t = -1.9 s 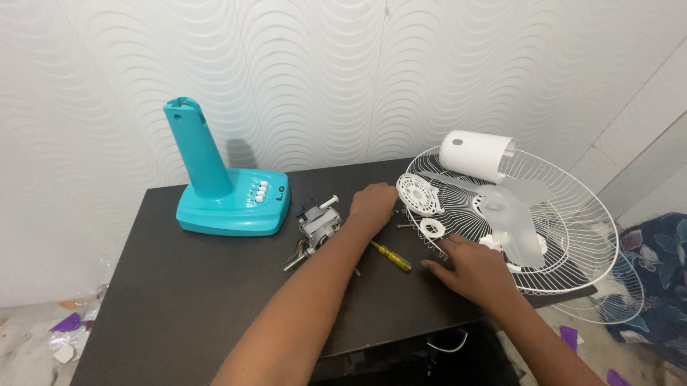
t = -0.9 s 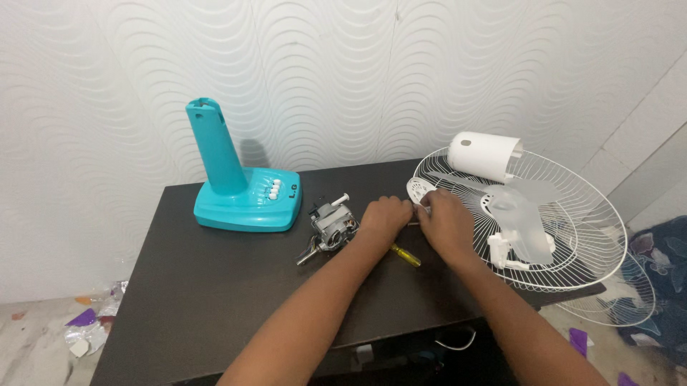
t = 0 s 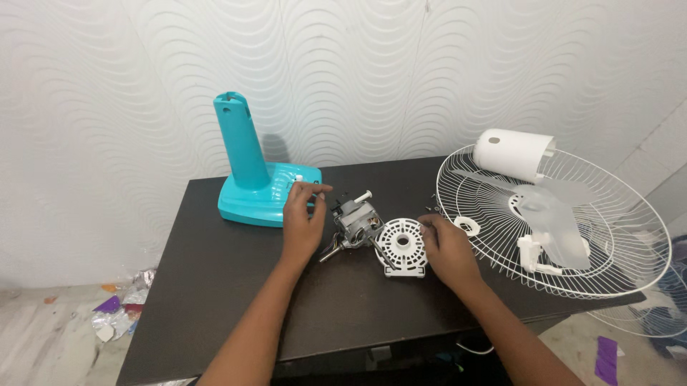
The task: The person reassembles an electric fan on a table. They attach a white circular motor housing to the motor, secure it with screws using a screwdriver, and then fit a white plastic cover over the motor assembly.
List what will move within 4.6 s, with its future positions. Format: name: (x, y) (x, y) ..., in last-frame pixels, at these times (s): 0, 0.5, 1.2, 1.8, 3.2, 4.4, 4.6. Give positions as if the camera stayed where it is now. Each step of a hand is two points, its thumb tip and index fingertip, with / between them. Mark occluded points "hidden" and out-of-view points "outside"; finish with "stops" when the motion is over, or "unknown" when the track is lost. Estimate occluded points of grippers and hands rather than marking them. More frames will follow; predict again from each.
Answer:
grey metal fan motor: (357, 222) (358, 222) (360, 220) (357, 219) (353, 230) (314, 223) (301, 217)
white perforated circular motor housing: (403, 244) (385, 246) (399, 244) (399, 244) (395, 253) (376, 232) (380, 216)
left hand: (322, 195)/(329, 189) (359, 214)/(352, 185) (364, 217)/(356, 188) (368, 230)/(359, 196) (352, 232)/(330, 201) (291, 204)/(317, 200) (271, 204)/(303, 198)
right hand: (423, 231)/(423, 222) (377, 233)/(375, 212) (392, 212)/(394, 211) (411, 204)/(416, 197) (392, 252)/(398, 232) (379, 232)/(383, 207) (386, 219)/(388, 196)

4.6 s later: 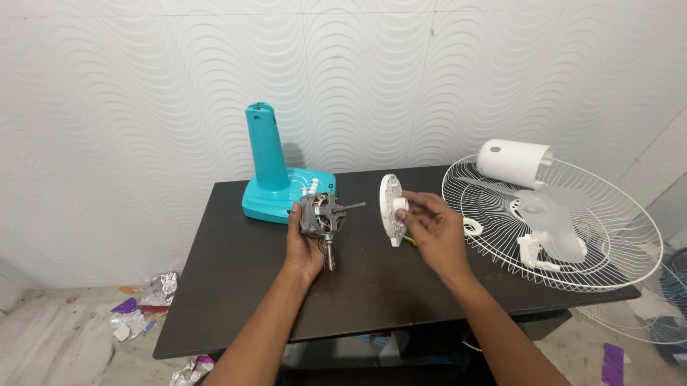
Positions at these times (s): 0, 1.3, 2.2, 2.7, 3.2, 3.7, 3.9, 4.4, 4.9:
grey metal fan motor: (320, 214) (321, 220) (334, 220) (350, 220) (345, 227) (353, 227) (360, 229) (371, 230) (357, 222)
white perforated circular motor housing: (393, 209) (347, 217) (358, 220) (378, 218) (377, 215) (378, 210) (382, 211) (388, 206) (355, 225)
left hand: (293, 203)/(321, 200) (309, 208)/(330, 202) (327, 214)/(317, 195) (352, 239)/(337, 193) (361, 254)/(347, 204) (367, 245)/(320, 186) (376, 251)/(350, 191) (368, 246)/(349, 212) (371, 263)/(360, 214)
right hand: (397, 214)/(399, 195) (351, 226)/(357, 210) (352, 250)/(363, 211) (366, 251)/(381, 205) (371, 254)/(376, 204) (365, 242)/(377, 198) (369, 236)/(380, 198) (376, 234)/(387, 196) (356, 264)/(352, 213)

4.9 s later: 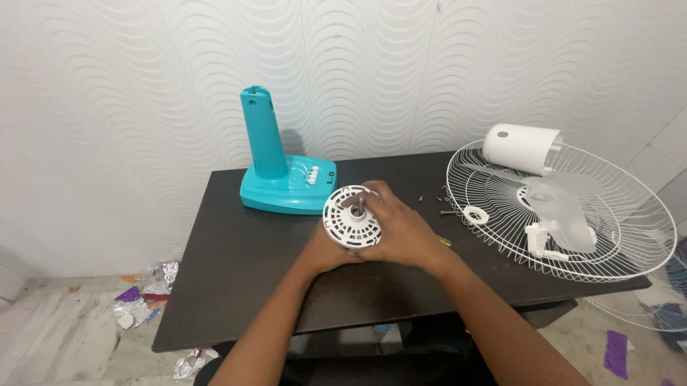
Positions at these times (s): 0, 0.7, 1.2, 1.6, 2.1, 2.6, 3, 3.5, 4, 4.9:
grey metal fan motor: (355, 213) (365, 225) (366, 228) (367, 225) (367, 224) (368, 224) (367, 225) (367, 225) (365, 225) (361, 217)
white perforated circular motor housing: (353, 217) (362, 228) (362, 231) (365, 229) (363, 227) (364, 227) (364, 228) (363, 229) (362, 229) (361, 221)
right hand: (354, 257)/(350, 204) (358, 269)/(361, 195) (365, 272)/(360, 197) (368, 269)/(361, 191) (367, 268)/(356, 193) (365, 269)/(359, 195) (369, 270)/(357, 195) (368, 270)/(358, 194) (369, 270)/(356, 195) (421, 195)/(422, 169)

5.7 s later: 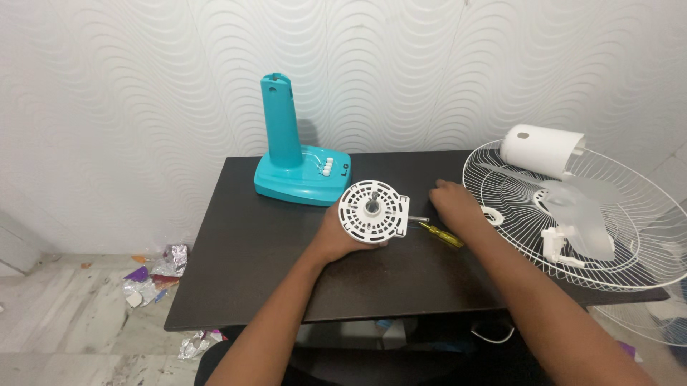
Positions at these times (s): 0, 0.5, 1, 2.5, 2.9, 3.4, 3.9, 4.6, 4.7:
yellow-handled screwdriver: (441, 234) (441, 234) (441, 234) (441, 234) (441, 234) (441, 234) (441, 234) (441, 234) (427, 233)
small metal screw: hidden hidden (438, 187) (393, 208) (378, 226) (375, 226) (371, 226) (373, 222) (373, 221)
right hand: (441, 202)/(439, 201) (428, 211)/(426, 204) (437, 189)/(432, 183) (398, 217)/(398, 209) (382, 233)/(380, 222) (380, 231)/(378, 223) (377, 236)/(376, 226) (434, 213)/(437, 211) (437, 228)/(445, 217)

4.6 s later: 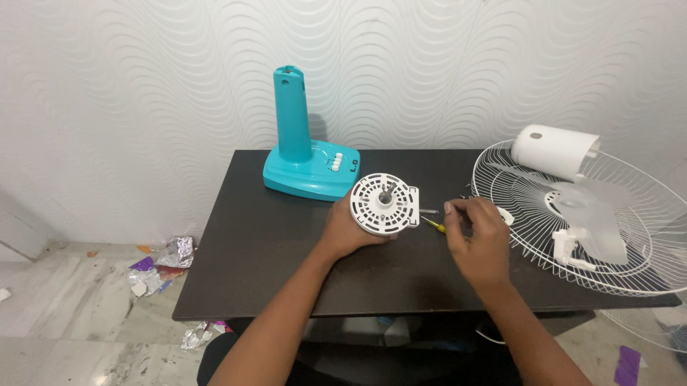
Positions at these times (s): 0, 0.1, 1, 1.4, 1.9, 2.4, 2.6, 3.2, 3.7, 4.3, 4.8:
yellow-handled screwdriver: (439, 227) (442, 229) (413, 212) (410, 213) (410, 219) (405, 215) stops
right hand: (444, 212)/(447, 210) (446, 227)/(454, 217) (440, 222)/(420, 204) (439, 226)/(415, 202) (418, 228)/(419, 207) (414, 223)/(415, 205) (400, 223)/(422, 213) (415, 222)/(417, 204) (407, 224)/(420, 209) (415, 224)/(411, 203) (405, 222)/(421, 210)

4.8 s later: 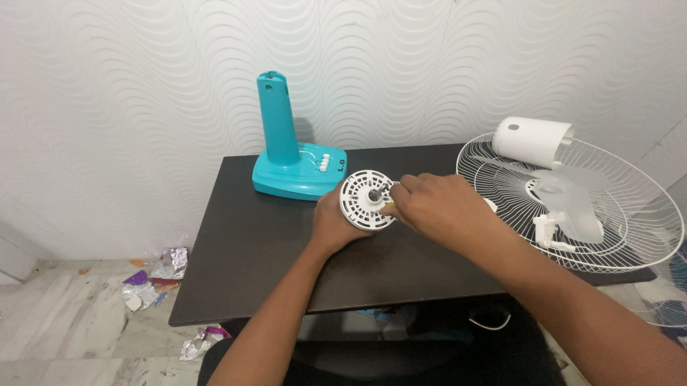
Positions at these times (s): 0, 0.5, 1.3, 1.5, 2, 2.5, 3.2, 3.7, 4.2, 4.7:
grey metal fan motor: (375, 195) (375, 195) (383, 202) (383, 203) (384, 202) (389, 207) (391, 208) (389, 205) stops
white perforated circular motor housing: (369, 199) (370, 199) (375, 205) (374, 205) (375, 205) stops
yellow-handled screwdriver: (390, 206) (388, 208) (391, 212) (393, 213) (395, 217) (398, 223) (399, 223) (406, 223) (400, 221) (404, 225)
right hand: (391, 211)/(406, 199) (394, 214)/(409, 201) (392, 217)/(409, 207) (398, 222)/(403, 202) (396, 223)/(417, 216) (399, 228)/(416, 223) (403, 229)/(418, 222) (405, 232)/(417, 218) (403, 229)/(416, 220) (409, 231)/(422, 228)

